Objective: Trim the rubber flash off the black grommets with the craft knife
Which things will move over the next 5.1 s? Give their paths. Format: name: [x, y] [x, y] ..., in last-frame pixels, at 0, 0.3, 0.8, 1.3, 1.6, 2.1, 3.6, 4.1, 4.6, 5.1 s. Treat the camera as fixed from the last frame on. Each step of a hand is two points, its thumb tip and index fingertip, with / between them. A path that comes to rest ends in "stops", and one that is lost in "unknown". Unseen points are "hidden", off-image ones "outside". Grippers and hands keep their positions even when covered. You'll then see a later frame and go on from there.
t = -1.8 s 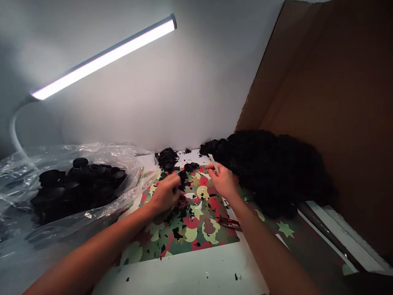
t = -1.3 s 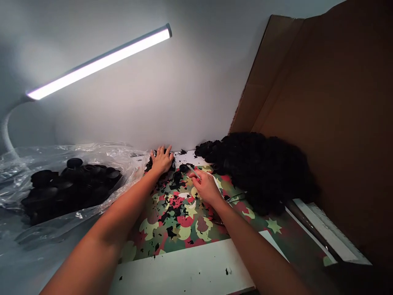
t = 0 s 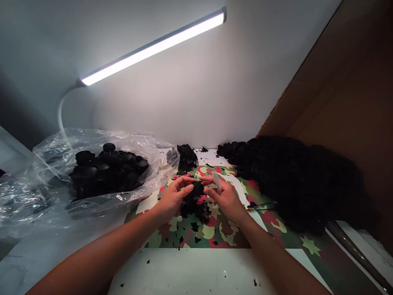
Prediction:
white craft knife: [215, 186] [212, 193] [212, 185] [200, 190] [198, 198] [221, 174] [227, 202] [215, 215] [228, 204] [219, 218]
black rubber grommet: [196, 189] [194, 197] [197, 194] [196, 199] [198, 203] [197, 200] [190, 194] [190, 194] [189, 194] [187, 196]
left hand: [193, 184]/[194, 182] [204, 206]/[202, 188] [200, 199]/[202, 189] [198, 203]/[201, 199] [197, 201]/[200, 196] [200, 200]/[198, 198] [195, 194]/[193, 197] [196, 195]/[193, 199] [197, 197]/[191, 202] [193, 198]/[190, 203]

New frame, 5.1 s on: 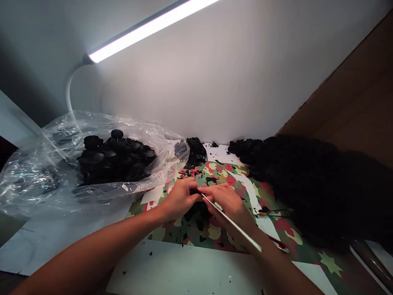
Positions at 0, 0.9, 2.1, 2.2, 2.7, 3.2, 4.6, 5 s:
white craft knife: [230, 221] [260, 196] [221, 194] [218, 194] [241, 176] [216, 185] [228, 186] [230, 180]
black rubber grommet: [195, 193] [198, 187] [201, 189] [201, 190] [203, 185] [202, 186] [205, 191] [204, 189]
left hand: [201, 195]/[197, 200] [202, 192]/[203, 182] [208, 198]/[204, 184] [207, 198]/[204, 186] [204, 191]/[203, 181] [204, 186]/[200, 185] [213, 203]/[213, 183] [208, 192]/[207, 185]
right hand: [206, 197]/[198, 195] [225, 182]/[230, 199] [210, 193]/[208, 199] [210, 193]/[209, 199] [228, 176]/[225, 180] [206, 188]/[215, 198] [211, 189]/[215, 202] [213, 187]/[216, 199]

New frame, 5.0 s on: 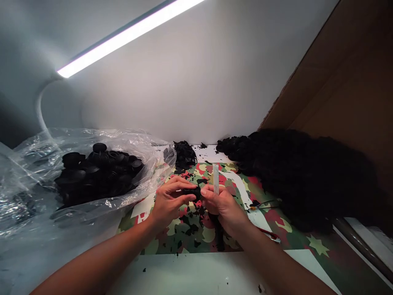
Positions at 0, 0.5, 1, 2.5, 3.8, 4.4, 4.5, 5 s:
white craft knife: [216, 180] [213, 191] [218, 185] [217, 185] [226, 179] [218, 201] [217, 202] [201, 209]
left hand: [196, 196]/[196, 188] [200, 199]/[199, 198] [203, 203]/[199, 203] [200, 203]/[197, 206] [199, 202]/[197, 198] [197, 199]/[197, 198] stops
right hand: [201, 190]/[206, 202] [199, 194]/[202, 201] [203, 191]/[203, 195] [206, 191]/[203, 195] [216, 179]/[212, 184] [204, 197]/[199, 197] [203, 199]/[199, 199] [207, 202]/[203, 206]

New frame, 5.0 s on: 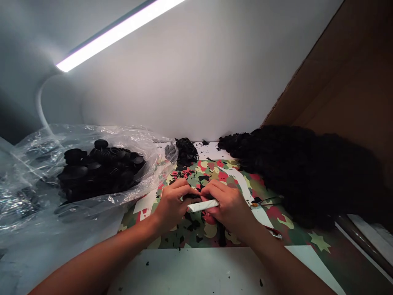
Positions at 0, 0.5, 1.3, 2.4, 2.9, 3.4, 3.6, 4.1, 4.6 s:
white craft knife: [203, 206] [230, 173] [248, 207] [243, 194] [256, 185] [252, 183] [253, 189] [239, 191] [226, 193]
black rubber grommet: [193, 197] [194, 193] [192, 189] [196, 197] [97, 146] hidden hidden hidden hidden
black rubber grommet: [217, 212] [217, 212] [217, 212] [217, 212] [217, 212] [219, 215] [207, 196] [194, 184] [193, 185]
left hand: [197, 195]/[200, 196] [199, 197]/[200, 194] [196, 189]/[196, 191] [203, 197]/[203, 192] [95, 146]/[102, 145] [216, 216]/[222, 208] [205, 195]/[206, 192] [196, 190]/[196, 176] [196, 194]/[197, 178]
right hand: [209, 198]/[205, 202] [218, 175]/[217, 180] [207, 191]/[210, 193] [211, 182]/[209, 185] [220, 171]/[223, 178] [223, 169]/[224, 172] [220, 175]/[221, 181] [207, 184]/[210, 193] [203, 190]/[205, 196]

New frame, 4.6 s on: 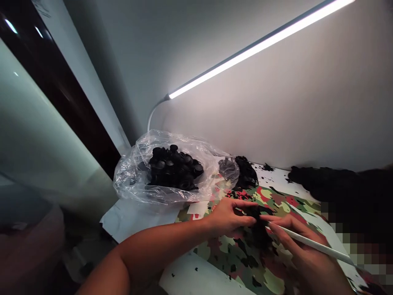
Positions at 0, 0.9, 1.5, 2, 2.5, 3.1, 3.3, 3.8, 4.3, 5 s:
white craft knife: [310, 243] [330, 238] [317, 207] [303, 195] [347, 274] [311, 271] [320, 245] [337, 262] [278, 247] [279, 229]
black rubber grommet: [254, 212] [264, 231] [269, 239] [262, 213] [258, 211] [262, 218] [265, 226] [255, 218] [261, 225] [258, 221]
left hand: [258, 223]/[257, 205] [269, 244]/[278, 223] [282, 258]/[262, 249] [265, 223]/[262, 205] [260, 218]/[252, 206] [270, 229]/[255, 216] [269, 228]/[264, 218] [260, 224]/[256, 213] [264, 226]/[260, 210] [265, 237]/[265, 222]
right hand: [270, 223]/[270, 232] [297, 216]/[297, 219] [286, 215]/[285, 228] [291, 214]/[275, 217] [283, 221]/[288, 234] [277, 219]/[273, 222] [282, 216]/[282, 223] [285, 225]/[282, 226] [266, 228]/[262, 225] [265, 221]/[272, 231]

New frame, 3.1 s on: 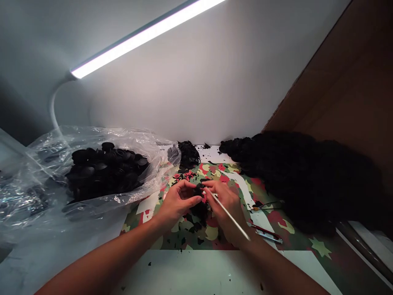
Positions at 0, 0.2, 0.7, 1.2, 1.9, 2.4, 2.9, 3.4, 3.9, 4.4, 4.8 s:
white craft knife: [228, 214] [233, 193] [240, 201] [211, 208] [211, 194] [224, 182] [201, 216] [214, 188] [222, 186] [227, 185] [219, 186]
black rubber grommet: [198, 191] [200, 197] [194, 193] [197, 197] [197, 195] [197, 194] [194, 201] [199, 201] [198, 198] stops
left hand: [204, 197]/[195, 191] [202, 197]/[201, 190] [199, 196]/[196, 188] [199, 197]/[198, 185] [203, 204]/[202, 193] [200, 195]/[193, 198] [204, 202]/[194, 209] [207, 206]/[203, 203] [202, 201]/[200, 194] [201, 201]/[199, 190] [201, 201]/[203, 187]
right hand: [209, 187]/[207, 190] [213, 183]/[214, 188] [214, 189]/[212, 191] [203, 197]/[200, 196] [201, 192]/[207, 197] [205, 188]/[209, 197] [203, 198]/[203, 204] [216, 188]/[216, 190] [205, 190]/[207, 206] [205, 191]/[206, 204] [203, 190]/[205, 201]

